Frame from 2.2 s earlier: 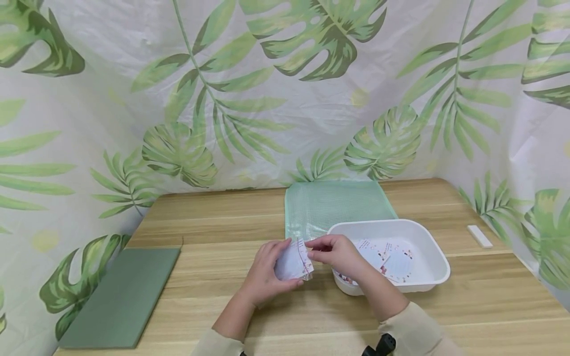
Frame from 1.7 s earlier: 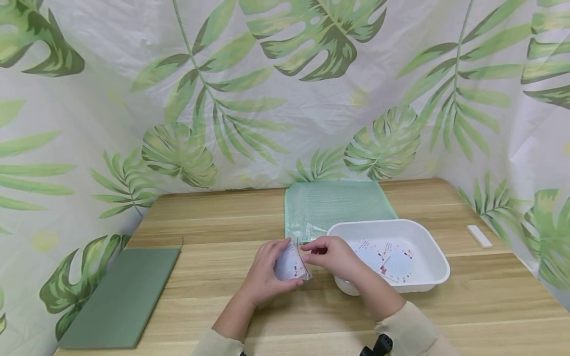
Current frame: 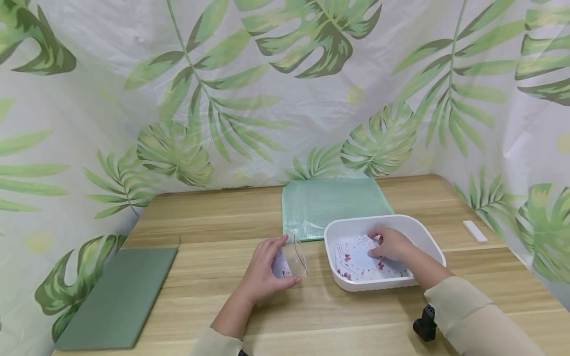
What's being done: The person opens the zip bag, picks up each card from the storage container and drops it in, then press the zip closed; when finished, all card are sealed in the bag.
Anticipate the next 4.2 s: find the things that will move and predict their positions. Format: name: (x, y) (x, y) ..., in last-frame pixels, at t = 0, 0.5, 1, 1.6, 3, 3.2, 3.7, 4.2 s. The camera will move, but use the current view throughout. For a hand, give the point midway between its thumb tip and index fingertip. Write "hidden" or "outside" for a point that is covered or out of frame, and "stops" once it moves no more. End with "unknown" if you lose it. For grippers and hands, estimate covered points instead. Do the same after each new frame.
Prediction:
white floral card: (362, 253) (365, 254) (356, 233) (321, 250) (289, 261) (287, 262) hidden hidden
right hand: (357, 245) (359, 237) (361, 219) (330, 236) (293, 255) (299, 249) (349, 230) (356, 244)

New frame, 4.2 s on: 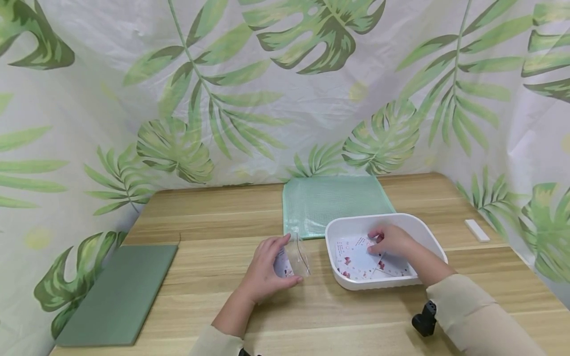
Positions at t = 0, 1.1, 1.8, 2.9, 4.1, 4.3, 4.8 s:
white floral card: (361, 255) (361, 255) (365, 252) (330, 239) (299, 255) (293, 256) (286, 261)
right hand: (357, 243) (357, 247) (360, 238) (339, 227) (307, 245) (299, 249) (288, 256)

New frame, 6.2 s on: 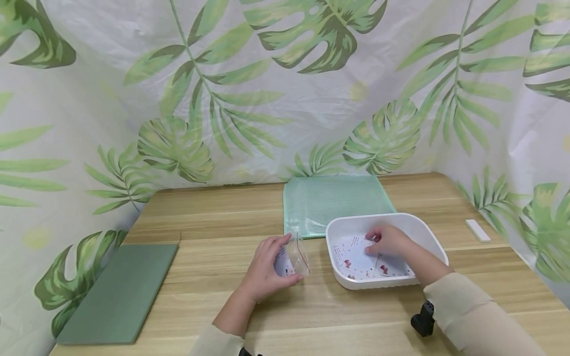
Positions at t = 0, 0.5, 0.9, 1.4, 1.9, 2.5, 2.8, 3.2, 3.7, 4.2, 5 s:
white floral card: (359, 254) (360, 254) (361, 243) (353, 226) (330, 240) (318, 250) (310, 251) (297, 255) (288, 258) (286, 260) hidden
right hand: (355, 244) (358, 243) (362, 231) (363, 219) (342, 230) (328, 239) (319, 240) (302, 245) (290, 249) (294, 245) (343, 235)

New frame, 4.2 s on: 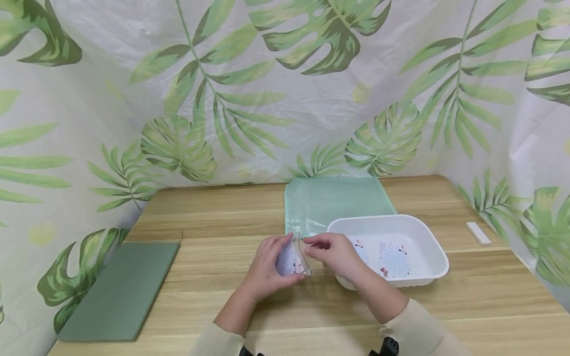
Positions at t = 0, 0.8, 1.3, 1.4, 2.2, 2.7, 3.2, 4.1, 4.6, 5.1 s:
white floral card: hidden (356, 256) (355, 255) (355, 255) (355, 243) (358, 234) (354, 225) (327, 240) stops
right hand: (295, 245) (344, 236) (340, 247) (341, 248) (355, 230) (363, 228) (366, 225) (340, 244) (340, 241) (334, 238)

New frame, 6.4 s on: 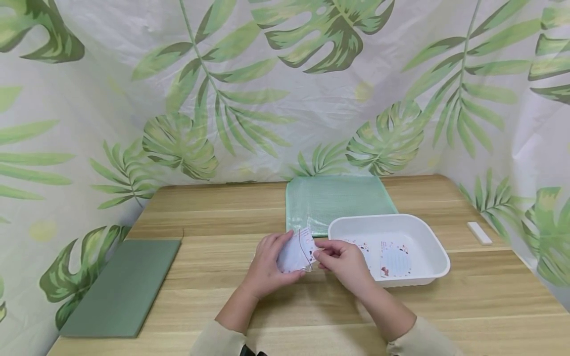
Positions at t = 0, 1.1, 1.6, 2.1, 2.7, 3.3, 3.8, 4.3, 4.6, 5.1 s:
white floral card: hidden (360, 256) (360, 256) (360, 256) (362, 248) (350, 229) (329, 242) (325, 241) (318, 245) (305, 252)
right hand: (303, 249) (342, 233) (345, 245) (347, 248) (357, 231) (361, 221) (340, 232) (334, 234) (328, 237) (313, 247)

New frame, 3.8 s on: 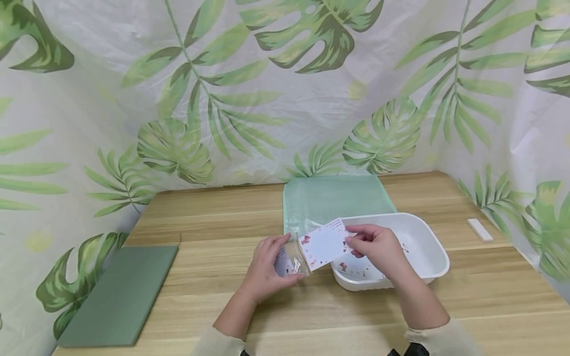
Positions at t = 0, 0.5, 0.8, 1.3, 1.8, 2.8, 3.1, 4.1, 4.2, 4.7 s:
white floral card: (324, 244) (320, 243) (314, 248) (301, 254) (295, 260) (293, 261) (293, 261) (292, 262) (292, 262) hidden
white floral card: hidden hidden hidden hidden (356, 255) (356, 255) (355, 256) (357, 248) (359, 241) (336, 238)
right hand: (336, 234) (330, 236) (324, 239) (309, 250) (298, 257) (348, 239) (349, 244) (359, 238) (362, 233) (348, 231)

